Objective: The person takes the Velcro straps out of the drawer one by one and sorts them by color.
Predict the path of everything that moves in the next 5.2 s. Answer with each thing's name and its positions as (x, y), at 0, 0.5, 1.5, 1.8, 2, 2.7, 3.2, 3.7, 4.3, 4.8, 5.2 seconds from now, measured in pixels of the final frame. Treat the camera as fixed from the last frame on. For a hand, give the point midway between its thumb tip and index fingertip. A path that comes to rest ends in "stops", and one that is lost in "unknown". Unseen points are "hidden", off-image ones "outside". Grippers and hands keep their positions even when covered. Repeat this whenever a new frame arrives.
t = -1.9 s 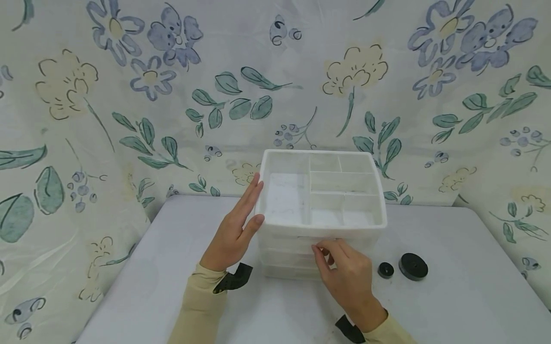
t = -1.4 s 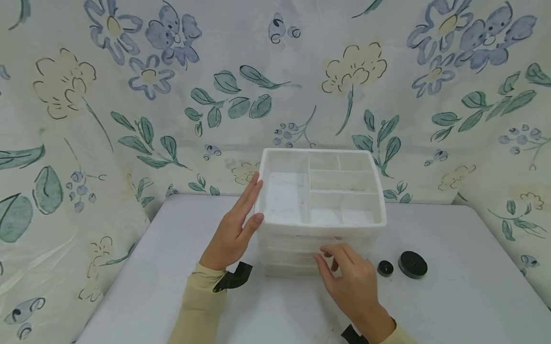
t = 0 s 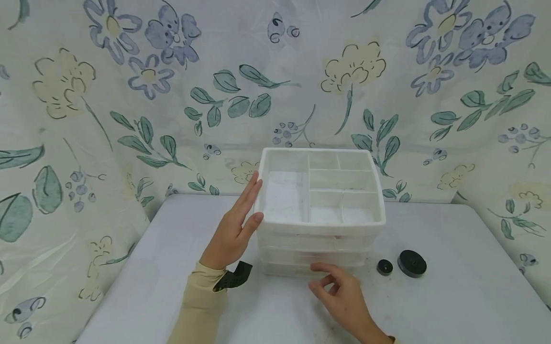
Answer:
clear plastic drawer: (312, 264) (313, 263) (314, 264) (314, 265) (314, 266) (313, 269) (313, 274) stops
right hand: (296, 271) (296, 265) (295, 266) (295, 269) (295, 269) (298, 278) (299, 289) (298, 297) (288, 305) (288, 303) (293, 286)

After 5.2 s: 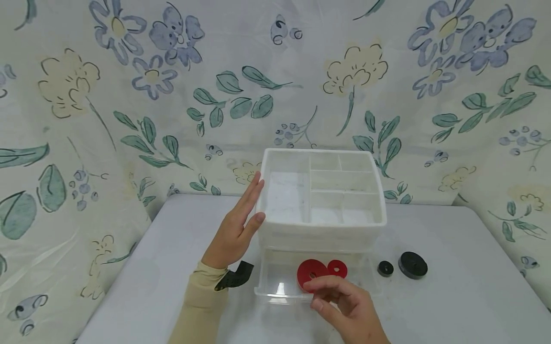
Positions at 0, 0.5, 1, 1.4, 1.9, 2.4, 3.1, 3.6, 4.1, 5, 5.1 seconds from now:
right hand: (295, 286) (302, 267) (298, 264) (297, 268) (300, 273) (304, 274) (301, 277) (300, 276) (299, 276) (302, 271) (302, 270)

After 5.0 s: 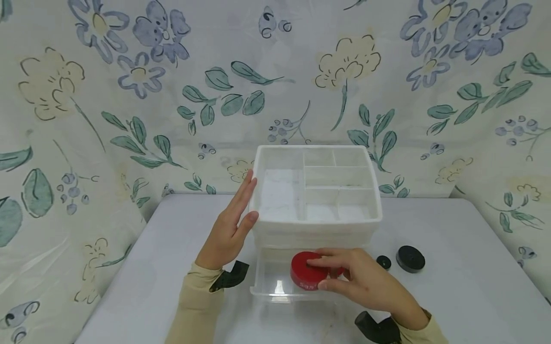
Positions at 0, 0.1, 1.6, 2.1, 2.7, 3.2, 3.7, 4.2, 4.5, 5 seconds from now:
large red Velcro roll: (308, 270) (309, 269) (353, 277) (375, 283) (402, 289) (402, 287) (398, 287) (394, 288) stops
right hand: (296, 270) (296, 269) (340, 279) (363, 288) (388, 292) (388, 289) (383, 290) (380, 292) stops

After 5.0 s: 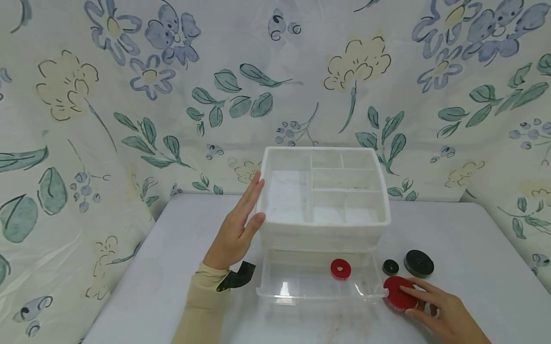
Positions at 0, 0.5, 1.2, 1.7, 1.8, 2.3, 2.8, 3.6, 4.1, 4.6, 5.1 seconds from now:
right hand: (386, 297) (384, 298) (385, 296) (389, 282) (387, 280) (374, 269) (350, 265) (325, 271) (322, 274) stops

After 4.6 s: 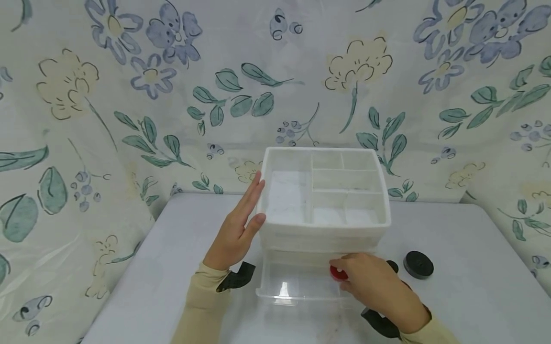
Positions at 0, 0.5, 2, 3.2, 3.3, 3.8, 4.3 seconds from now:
small red Velcro roll: (339, 271) (338, 272) (358, 270) (398, 275) (401, 276) (413, 282) (422, 288)
right hand: (321, 277) (321, 276) (341, 270) (380, 275) (382, 276) (395, 283) (406, 289)

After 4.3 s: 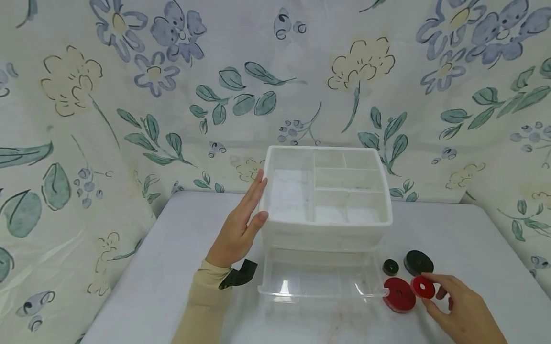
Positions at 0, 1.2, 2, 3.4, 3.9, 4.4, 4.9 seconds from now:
right hand: (407, 288) (412, 299) (412, 300) (388, 282) (375, 284) (353, 292) (327, 300)

